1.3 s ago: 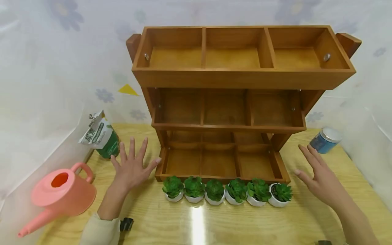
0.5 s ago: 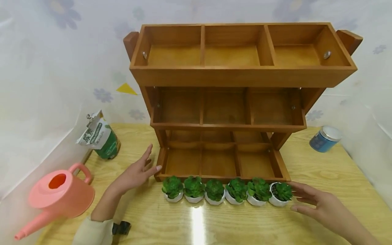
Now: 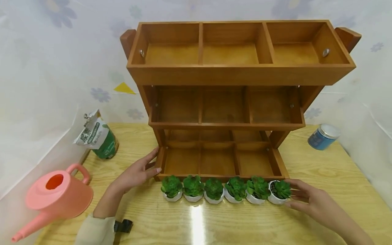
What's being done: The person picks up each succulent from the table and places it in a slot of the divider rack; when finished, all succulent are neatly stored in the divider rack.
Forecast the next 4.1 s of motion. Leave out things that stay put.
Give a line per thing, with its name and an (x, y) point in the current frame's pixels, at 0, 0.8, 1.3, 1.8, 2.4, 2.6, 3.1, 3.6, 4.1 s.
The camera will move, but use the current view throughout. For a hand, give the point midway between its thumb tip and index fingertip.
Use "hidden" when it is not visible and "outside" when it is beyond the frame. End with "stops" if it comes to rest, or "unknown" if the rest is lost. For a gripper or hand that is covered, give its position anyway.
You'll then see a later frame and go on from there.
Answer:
small spiky succulent in white pot: (279, 192) (280, 193) (288, 187) (285, 174) (271, 160) (267, 159) (256, 159) (252, 159) (253, 160)
right hand: (285, 193) (282, 194) (291, 187) (289, 173) (275, 159) (271, 158) (261, 159) (257, 159) (260, 157)

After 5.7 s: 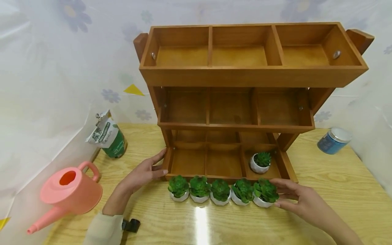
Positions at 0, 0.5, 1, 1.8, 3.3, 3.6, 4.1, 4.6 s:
leafy succulent in white pot: (265, 193) (266, 195) (266, 196) (270, 192) (259, 168) (258, 167) (249, 162) (244, 159)
right hand: (273, 191) (272, 193) (266, 196) (274, 191) (264, 168) (263, 167) (254, 162) (250, 160)

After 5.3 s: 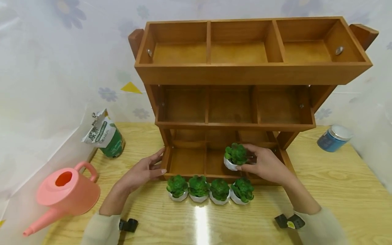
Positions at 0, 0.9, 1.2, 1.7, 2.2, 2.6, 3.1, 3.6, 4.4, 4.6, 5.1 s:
leafy succulent in white pot: (235, 157) (224, 157) (223, 158) (220, 161) (221, 160) stops
right hand: (239, 158) (228, 158) (226, 159) (225, 160) (226, 158) (227, 157) (236, 151) (251, 155) (259, 179) (257, 181) (250, 187)

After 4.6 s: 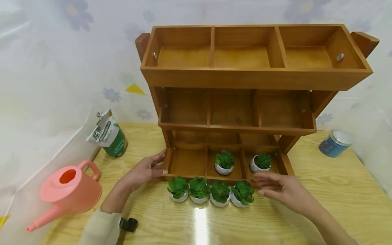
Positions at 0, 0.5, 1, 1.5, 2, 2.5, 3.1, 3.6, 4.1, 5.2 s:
leafy succulent in white pot: (242, 194) (242, 194) (242, 195) (243, 198) (246, 196) (248, 186) (234, 175) (223, 165) (211, 161) (186, 161)
right hand: (257, 184) (251, 189) (250, 193) (244, 197) (247, 197) (252, 185) (239, 175) (228, 165) (217, 160) (189, 160)

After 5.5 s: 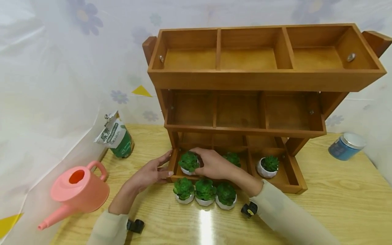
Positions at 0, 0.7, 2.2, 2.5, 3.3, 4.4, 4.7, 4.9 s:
right hand: (192, 162) (190, 162) (241, 170) (244, 178) (236, 194) (228, 198) (228, 198) (226, 200)

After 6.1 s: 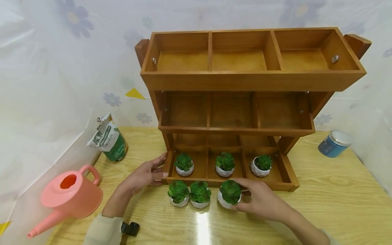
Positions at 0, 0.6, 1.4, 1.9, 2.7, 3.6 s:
round dark succulent in white pot: (230, 194) (246, 177) (271, 156) (284, 137) (289, 111) (279, 114)
right hand: (228, 195) (247, 178) (276, 155) (289, 139) (293, 111) (280, 115)

